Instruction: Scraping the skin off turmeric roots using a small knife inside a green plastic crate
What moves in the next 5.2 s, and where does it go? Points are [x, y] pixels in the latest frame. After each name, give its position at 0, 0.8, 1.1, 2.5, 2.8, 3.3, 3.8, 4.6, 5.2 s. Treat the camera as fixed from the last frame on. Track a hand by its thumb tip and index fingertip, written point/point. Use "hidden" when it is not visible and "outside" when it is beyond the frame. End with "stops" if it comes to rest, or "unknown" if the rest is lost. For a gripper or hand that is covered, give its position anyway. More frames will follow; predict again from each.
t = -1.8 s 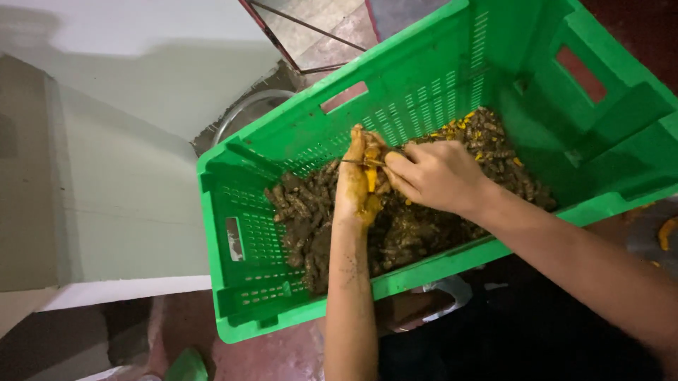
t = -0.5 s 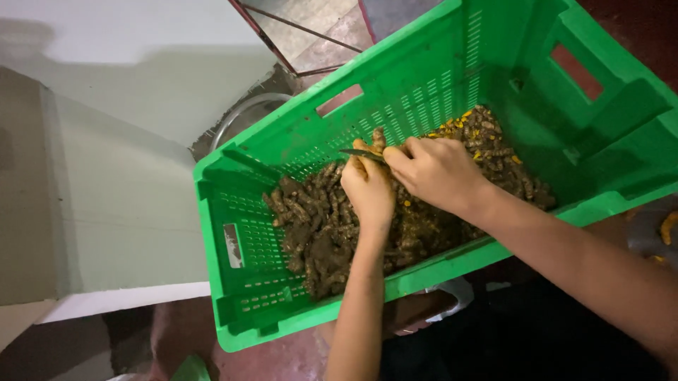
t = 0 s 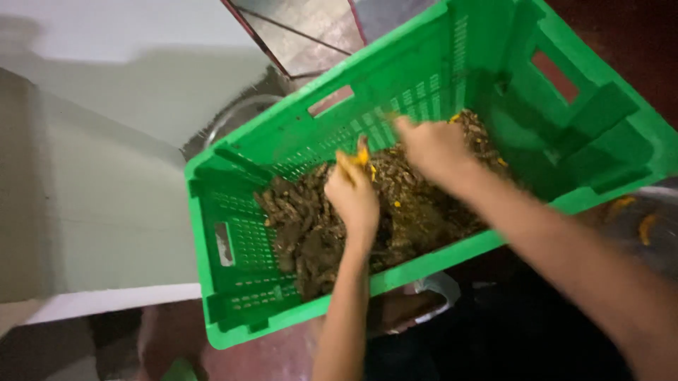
small dark-bladed knife: [392, 117] [356, 154] [399, 105] [385, 132] [373, 150] [390, 120] [371, 151] [392, 121] [394, 116]
long knobbly turmeric root: [363, 156] [358, 153] [357, 148] [373, 151] [371, 150] [376, 149] [372, 154] [385, 152] [378, 151]
left hand: [342, 158]/[364, 169] [334, 145]/[360, 159] [333, 138]/[370, 139] [369, 154]/[376, 165] [372, 164]/[372, 155] [379, 158]/[377, 162] [380, 162]/[371, 164] [394, 167]/[383, 167] [387, 168]/[374, 165]
right hand: [410, 137]/[407, 129] [383, 155]/[380, 153] [403, 126]/[409, 119] [399, 147]/[393, 138] [395, 158]/[395, 149] [414, 129]/[410, 128] [396, 143]/[393, 145] [418, 124]/[417, 126] [412, 133]/[414, 129]

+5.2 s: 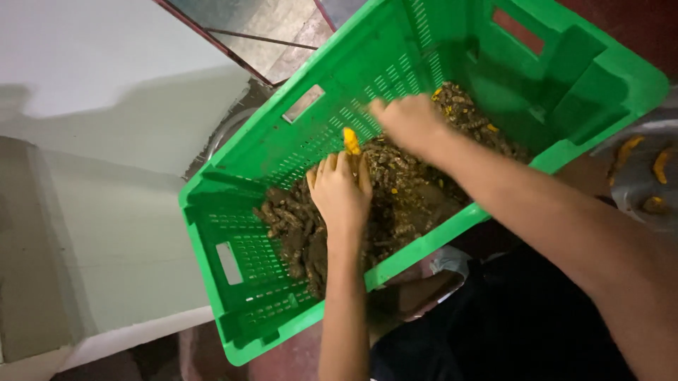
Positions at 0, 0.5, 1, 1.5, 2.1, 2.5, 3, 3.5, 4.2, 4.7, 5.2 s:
small dark-bladed knife: [366, 109] [349, 139] [348, 127] [347, 139] [358, 124] [351, 143] [348, 148] [348, 157] [355, 128] [338, 145] [335, 179]
long knobbly turmeric root: [352, 147] [340, 152] [344, 148] [350, 153] [349, 148] [352, 158] [345, 153] [345, 154] [342, 154] [347, 156] [345, 179]
left hand: [364, 162]/[352, 162] [352, 165]/[339, 161] [347, 155]/[345, 155] [354, 161]/[344, 151] [351, 161]/[346, 149] [357, 163]/[356, 154] [348, 160]/[359, 166] [349, 154]/[359, 166] [340, 146]/[349, 149] [332, 152]/[339, 145] [321, 153]/[336, 138]
right hand: [387, 121]/[388, 117] [368, 142]/[362, 133] [360, 134]/[366, 131] [369, 140]/[366, 133] [373, 129]/[372, 126] [367, 147]/[365, 140] [365, 143]/[370, 140] [373, 144]/[373, 143] [363, 141]/[368, 139] [361, 153]/[350, 126] [357, 188]/[344, 166]

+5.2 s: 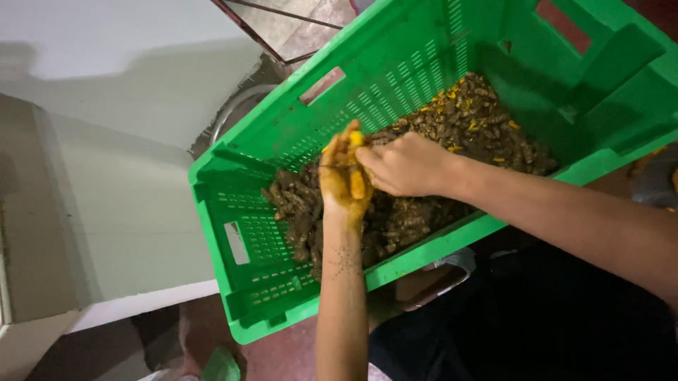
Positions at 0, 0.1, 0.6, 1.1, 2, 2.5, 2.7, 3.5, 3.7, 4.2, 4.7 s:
small dark-bladed knife: [349, 166] [352, 156] [360, 141] [366, 143] [356, 142] [360, 147] [357, 145] [369, 141] [370, 126] [375, 129] [374, 138]
long knobbly turmeric root: [357, 166] [366, 170] [339, 151] [348, 119] [356, 125] [360, 131] [364, 132] [360, 137] [357, 132] [358, 130] [365, 135]
left hand: [335, 137]/[352, 122] [345, 142]/[368, 134] [300, 140]/[333, 132] [360, 129]/[369, 118] [353, 136]/[373, 149] [353, 144]/[378, 145] [355, 146]/[376, 148] [366, 152]/[372, 146] [371, 150]/[373, 137] [369, 149]/[368, 140] [377, 153]/[370, 145]
right hand: [370, 176]/[358, 153] [368, 171]/[356, 148] [358, 179]/[364, 143] [370, 150]/[371, 137] [378, 145]/[374, 138] [381, 154]/[367, 139] [381, 156]/[369, 145] [385, 151]/[374, 141] [389, 138]/[381, 125] [391, 138]/[380, 125] [395, 146]/[380, 137]

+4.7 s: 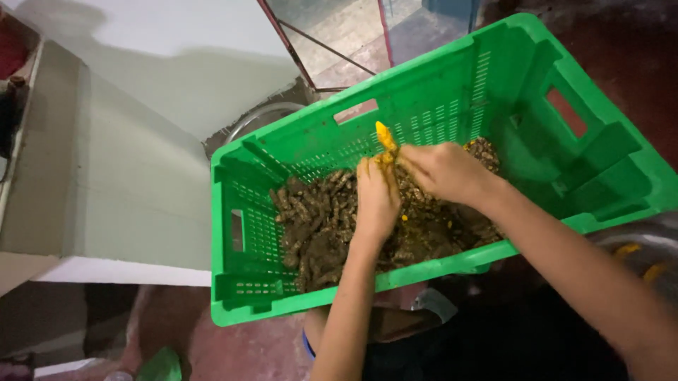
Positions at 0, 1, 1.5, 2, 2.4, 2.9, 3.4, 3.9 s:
small dark-bladed knife: [392, 155] [426, 118] [472, 110] outside [653, 367] outside outside hidden
long knobbly turmeric root: [388, 146] [397, 134] [438, 135] outside [667, 335] outside [641, 344] [641, 344]
left hand: [390, 170]/[385, 161] [390, 169]/[388, 147] [383, 161]/[382, 150] [385, 192]/[373, 176] [391, 191]/[377, 195] [396, 194]/[382, 195] [387, 204]/[391, 181] [351, 193]/[340, 195]
right hand: [408, 166]/[397, 156] [406, 140]/[420, 112] [446, 130]/[456, 131] outside [641, 333]/[648, 351] outside outside [520, 157]/[535, 167]

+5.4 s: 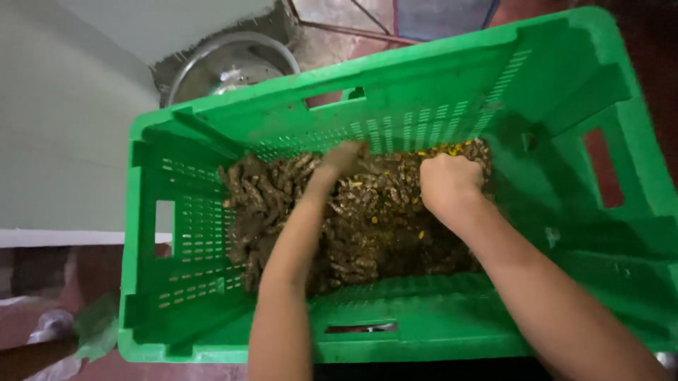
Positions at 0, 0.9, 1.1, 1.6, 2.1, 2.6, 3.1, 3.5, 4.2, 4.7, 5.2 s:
small dark-bladed knife: hidden hidden [332, 199] [325, 203] [335, 175] [332, 202] [330, 198] [340, 155] [342, 161] [341, 162] [343, 152]
short straight turmeric root: hidden [327, 154] [323, 161] [333, 163] [346, 160] [341, 164] [343, 166] [345, 171] [346, 175] [345, 167] [348, 159]
left hand: [366, 167]/[363, 153] [322, 146]/[332, 118] [315, 143]/[324, 125] [324, 140]/[332, 135] [339, 143]/[349, 144] [334, 141]/[345, 137] [333, 138]/[346, 136] [334, 142]/[340, 138] [336, 149]/[345, 144] [338, 144]/[345, 137] [346, 134]/[366, 117]
right hand: [442, 185]/[437, 190] [352, 193]/[335, 173] [338, 214]/[358, 178] [336, 214]/[360, 164] [343, 189]/[366, 136] [341, 214]/[360, 168] [345, 204]/[359, 166] [347, 176]/[367, 129] [350, 178]/[371, 138] [351, 169]/[370, 127] [352, 160]/[372, 118]

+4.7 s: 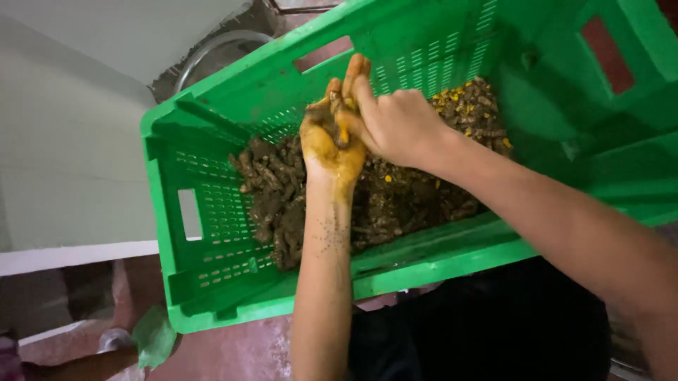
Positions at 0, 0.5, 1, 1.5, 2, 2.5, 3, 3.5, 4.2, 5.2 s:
small dark-bladed knife: [335, 113] [334, 103] [369, 59] [322, 135] [322, 144] [324, 145] [320, 150] [322, 141] [321, 137] [326, 121]
short straight turmeric root: [340, 120] [343, 115] [346, 110] [334, 108] [327, 112] [325, 112] [322, 114] [327, 112] [328, 109] [342, 108]
left hand: [329, 99]/[333, 88] [336, 90]/[352, 68] [335, 84]/[348, 76] [325, 81]/[332, 75] [306, 88]/[316, 89] [302, 84]/[312, 88] [301, 86]/[315, 87] [308, 84]/[316, 84] [310, 82]/[325, 81] [329, 84]/[338, 80]
right hand: [345, 117]/[356, 71] [345, 109]/[356, 63] [358, 94]/[375, 88] [342, 139]/[349, 100] [338, 153]/[351, 119] [341, 152]/[356, 120] [336, 156]/[344, 117] [340, 148]/[345, 109] [338, 143]/[343, 88] [345, 124]/[351, 72]

